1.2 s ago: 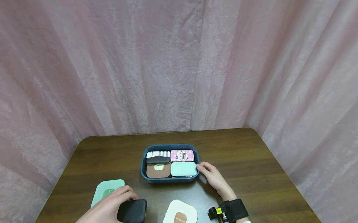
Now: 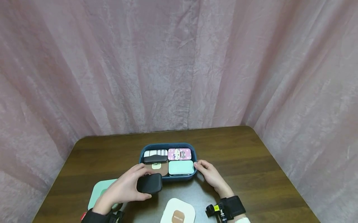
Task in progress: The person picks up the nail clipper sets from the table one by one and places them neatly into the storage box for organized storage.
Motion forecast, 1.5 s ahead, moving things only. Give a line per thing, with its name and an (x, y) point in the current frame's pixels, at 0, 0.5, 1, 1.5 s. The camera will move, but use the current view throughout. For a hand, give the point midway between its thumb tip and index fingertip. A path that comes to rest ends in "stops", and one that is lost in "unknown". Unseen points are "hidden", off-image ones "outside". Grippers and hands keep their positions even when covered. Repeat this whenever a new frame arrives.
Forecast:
black rectangular nail clipper case: (149, 184) (150, 172) (156, 166) hidden
left hand: (152, 184) (153, 173) (157, 166) unknown

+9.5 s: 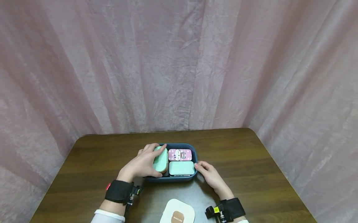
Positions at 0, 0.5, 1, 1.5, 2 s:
left hand: (163, 159) (164, 160) (163, 160) (141, 145) (135, 162)

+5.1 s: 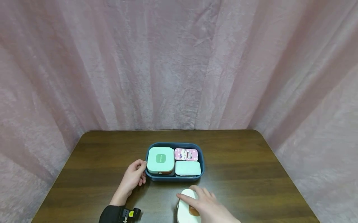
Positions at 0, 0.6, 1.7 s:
white square nail clipper case with tan label: (191, 208) (199, 181) hidden
right hand: (178, 210) (190, 183) unknown

